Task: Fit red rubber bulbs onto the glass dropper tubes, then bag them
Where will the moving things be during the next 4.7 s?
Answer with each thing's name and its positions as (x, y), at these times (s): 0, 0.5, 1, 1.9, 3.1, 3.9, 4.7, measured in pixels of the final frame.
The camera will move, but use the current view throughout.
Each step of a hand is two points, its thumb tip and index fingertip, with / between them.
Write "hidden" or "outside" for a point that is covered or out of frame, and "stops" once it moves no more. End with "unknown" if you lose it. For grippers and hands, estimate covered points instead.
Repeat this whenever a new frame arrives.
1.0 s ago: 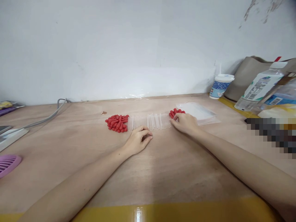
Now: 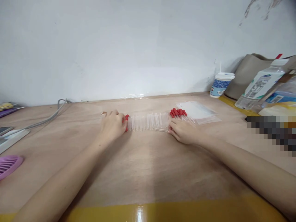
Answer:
glass dropper tube: (162, 130) (161, 133) (167, 128) (160, 133) (160, 135) (160, 132) (187, 116)
red rubber bulb: hidden hidden (151, 137) (150, 132) (151, 135) (152, 134) (183, 110)
left hand: (127, 121)/(125, 123) (120, 121)/(117, 127) (151, 136)/(150, 136) (154, 134)/(154, 134) (155, 138)/(155, 136) (154, 137)/(154, 128) (153, 137)/(155, 134)
right hand: (170, 131)/(171, 131) (164, 134)/(167, 132) (170, 128)/(171, 130) (163, 136)/(161, 137) (165, 135)/(162, 137) (164, 131)/(164, 134) (185, 115)/(187, 116)

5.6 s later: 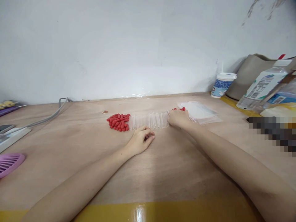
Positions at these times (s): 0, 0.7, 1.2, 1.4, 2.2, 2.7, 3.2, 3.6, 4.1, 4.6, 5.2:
glass dropper tube: hidden (162, 128) (163, 127) (163, 127) (164, 130) (162, 134) (162, 134) (162, 135) (161, 134) (162, 134) (161, 136)
left hand: (154, 137)/(156, 137) (124, 117)/(120, 117) (123, 117)/(120, 118) (125, 114)/(123, 116) (156, 135)/(157, 135) (155, 135)/(157, 135) (157, 137)/(157, 138) (157, 137)/(158, 137) (157, 136)/(157, 135) (157, 138)/(157, 136) (157, 140)/(157, 136)
right hand: (171, 118)/(172, 118) (172, 129)/(166, 128) (171, 128)/(167, 128) (171, 128)/(167, 127) (169, 130)/(167, 131) (166, 135)/(163, 136) (166, 134)/(164, 135) (166, 135)/(163, 136) (165, 134)/(163, 136) (167, 134)/(166, 137) (163, 136)/(165, 141)

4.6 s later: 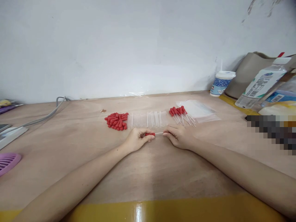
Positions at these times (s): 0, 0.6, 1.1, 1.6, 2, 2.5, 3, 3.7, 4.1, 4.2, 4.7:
glass dropper tube: (160, 133) (159, 135) (166, 126) (182, 117) hidden hidden hidden hidden hidden hidden hidden
red rubber bulb: (150, 134) (150, 135) (157, 122) (177, 110) hidden hidden hidden hidden hidden hidden hidden
glass dropper tube: hidden hidden hidden hidden hidden hidden (167, 117) (164, 125) (163, 127) (161, 128) (156, 129)
red rubber bulb: hidden hidden hidden hidden hidden hidden hidden hidden (140, 115) (145, 129) (145, 130)
left hand: (155, 137)/(155, 135) (155, 139)/(155, 135) (153, 135)/(151, 126) (153, 137)/(153, 134) (153, 137)/(153, 134) (153, 137)/(153, 135) (138, 119)/(136, 122) (128, 112)/(126, 113) (141, 116)/(142, 111) (147, 129)/(148, 126) (149, 131)/(146, 129)
right hand: (165, 133)/(164, 136) (160, 135)/(163, 140) (169, 128)/(169, 131) (180, 115)/(184, 118) (170, 116)/(173, 121) (166, 117)/(166, 116) (168, 117)/(168, 121) (167, 128)/(166, 127) (166, 129)/(165, 130) (165, 130)/(163, 130) (163, 132)/(158, 131)

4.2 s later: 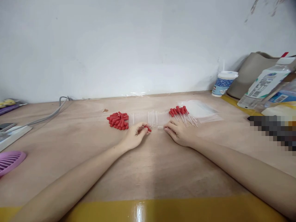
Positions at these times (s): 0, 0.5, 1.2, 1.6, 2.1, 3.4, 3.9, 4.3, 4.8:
glass dropper tube: (163, 128) (159, 129) (159, 130) (160, 133) (160, 133) (159, 136) (159, 132) (160, 135) (160, 135)
red rubber bulb: (148, 128) (147, 129) (150, 130) (152, 135) stops
left hand: (149, 129)/(150, 126) (152, 131)/(148, 128) (153, 133)/(154, 131) (155, 136)/(157, 137) (154, 136)/(156, 134) (155, 139)/(156, 137) (154, 137)/(155, 133) (156, 139)/(157, 136) (155, 138)/(156, 135)
right hand: (167, 129)/(164, 130) (165, 131)/(160, 130) (164, 132)/(159, 132) (164, 134)/(160, 135) (167, 133)/(164, 133) (160, 136)/(164, 142) (162, 134)/(162, 135) (163, 135)/(162, 138) (161, 134)/(163, 140)

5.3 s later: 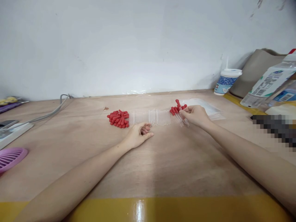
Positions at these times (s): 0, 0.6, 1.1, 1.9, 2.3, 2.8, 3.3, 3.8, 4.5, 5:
red rubber bulb: hidden hidden hidden hidden hidden hidden (110, 114) (152, 131) (152, 129) (154, 131)
left hand: (153, 134)/(152, 126) (154, 134)/(153, 130) (154, 134)/(153, 130) (146, 126)/(143, 127) (124, 113)/(122, 114) (121, 114)/(116, 114) (117, 118)/(114, 114) (153, 134)/(152, 129) (155, 130)/(156, 130) (156, 133)/(158, 134)
right hand: (181, 113)/(181, 117) (178, 114)/(183, 121) (171, 117)/(172, 118) (174, 133)/(175, 133) (165, 132)/(168, 131) (165, 130)/(169, 130) (166, 129)/(169, 129) (167, 128)/(166, 128) (167, 130)/(164, 131) (165, 130)/(162, 132)

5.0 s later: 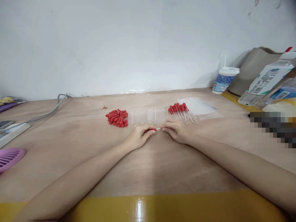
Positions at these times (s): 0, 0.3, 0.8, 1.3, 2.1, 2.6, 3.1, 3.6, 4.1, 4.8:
glass dropper tube: (160, 128) (160, 129) (160, 130) (160, 127) (160, 131) (161, 132) (180, 106) hidden hidden hidden
red rubber bulb: (153, 130) (153, 131) (151, 130) (150, 128) (150, 131) (152, 132) (173, 103) (182, 104) hidden hidden
left hand: (155, 131)/(157, 133) (155, 132)/(157, 134) (155, 132)/(157, 131) (155, 131)/(155, 129) (155, 134)/(157, 131) (155, 134)/(156, 129) (154, 133)/(154, 126) (154, 133)/(154, 128) (154, 133)/(154, 130) (133, 116)/(133, 117)
right hand: (164, 128)/(161, 131) (163, 129)/(159, 131) (163, 130)/(160, 130) (166, 127)/(164, 129) (161, 131)/(161, 134) (163, 132)/(163, 134) (177, 107)/(180, 112) (174, 111)/(177, 114) (168, 114)/(168, 115) (169, 125)/(167, 125)

